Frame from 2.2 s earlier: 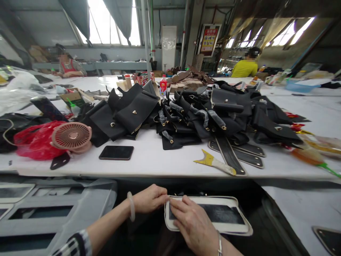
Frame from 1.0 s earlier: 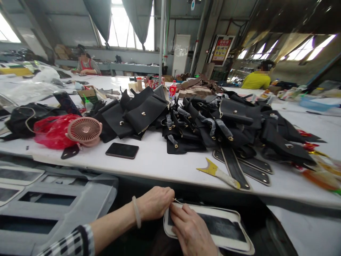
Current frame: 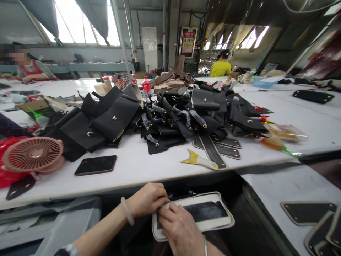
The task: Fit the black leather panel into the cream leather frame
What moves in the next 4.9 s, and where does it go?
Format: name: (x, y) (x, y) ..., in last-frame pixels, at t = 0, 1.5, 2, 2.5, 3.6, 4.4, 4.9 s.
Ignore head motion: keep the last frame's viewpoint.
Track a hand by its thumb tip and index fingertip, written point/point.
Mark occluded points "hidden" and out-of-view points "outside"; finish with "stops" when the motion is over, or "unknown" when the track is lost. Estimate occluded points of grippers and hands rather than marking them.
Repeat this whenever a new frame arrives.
left hand: (168, 200)/(167, 206) (150, 219)/(159, 210) (151, 218)/(163, 210) (152, 219)/(161, 208) unknown
right hand: (162, 231)/(158, 224) (163, 227)/(156, 227) (163, 227)/(155, 226) (164, 230)/(155, 227) (166, 225)/(155, 222) (221, 195)/(217, 188) (226, 199)/(215, 191)

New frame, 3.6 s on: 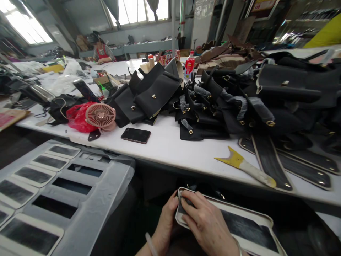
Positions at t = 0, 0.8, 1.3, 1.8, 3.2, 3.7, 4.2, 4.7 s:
black leather bag with cream-edged base panel: (228, 223) (227, 223) (218, 217) (218, 219) (213, 214) (227, 217) (215, 215) (223, 221)
right hand: (187, 213)/(176, 204) (280, 227)/(272, 213) (281, 232)/(261, 212) (276, 230)/(258, 209) (224, 177)/(221, 180) unknown

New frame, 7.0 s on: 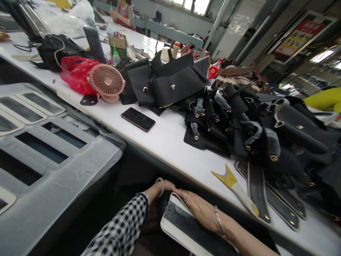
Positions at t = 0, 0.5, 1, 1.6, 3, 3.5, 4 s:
black leather bag with cream-edged base panel: (198, 232) (195, 228) (202, 233) (210, 243) (206, 233) (209, 233) (207, 240)
right hand: (182, 194)/(171, 189) (175, 193)/(165, 187) (188, 204)/(177, 190) (211, 223)/(197, 207) unknown

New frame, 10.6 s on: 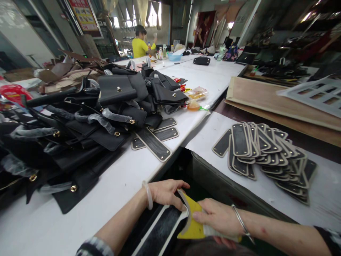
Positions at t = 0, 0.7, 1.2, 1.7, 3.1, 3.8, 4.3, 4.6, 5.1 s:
black leather bag with cream-edged base panel: (160, 232) (158, 232) outside (154, 251) (153, 248) (152, 245) (151, 247) (150, 252) outside
yellow forked scraper tool: (202, 225) (198, 228) (179, 238) (195, 209) (184, 182) (183, 183) (186, 186) (188, 192) (201, 215)
left hand: (186, 217)/(191, 189) (182, 216)/(192, 185) (187, 202)/(182, 192) (172, 200)/(176, 193) (173, 203)/(162, 176) (171, 196)/(169, 202) (170, 197)/(169, 204) (173, 199)/(172, 207) (170, 200)/(173, 195)
right hand: (194, 216)/(198, 225) (186, 215)/(191, 231) (176, 218)/(174, 245) (186, 202)/(184, 212) (172, 176)/(183, 176) (166, 181)/(176, 177) (168, 183)/(178, 181) (170, 187)/(181, 186) (181, 194)/(196, 206)

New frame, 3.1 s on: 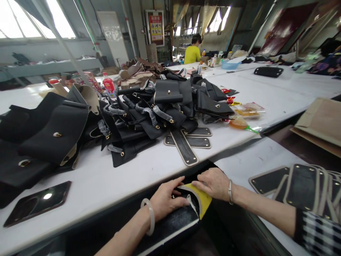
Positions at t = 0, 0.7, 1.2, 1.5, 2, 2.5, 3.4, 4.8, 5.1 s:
black leather bag with cream-edged base panel: (163, 228) (162, 224) (161, 225) (160, 228) (160, 234) (162, 230) (159, 232) (141, 243) (141, 244)
yellow forked scraper tool: (205, 193) (203, 194) (205, 199) (206, 205) (214, 233) (206, 198) (193, 196) (119, 216) (122, 216)
left hand: (189, 204)/(184, 177) (188, 198)/(184, 201) (187, 198)/(184, 203) (190, 201)/(186, 208) (187, 200)/(189, 198) (185, 201)/(191, 200) (138, 202)/(146, 199) (107, 251)/(109, 231) (107, 252)/(112, 232)
right hand: (193, 181)/(204, 188) (186, 183)/(197, 185) (188, 186)/(198, 189) (190, 190)/(199, 195) (199, 201)/(210, 222) (195, 192)/(207, 199) (185, 191)/(187, 188) (105, 251)/(114, 222) (107, 252)/(117, 221)

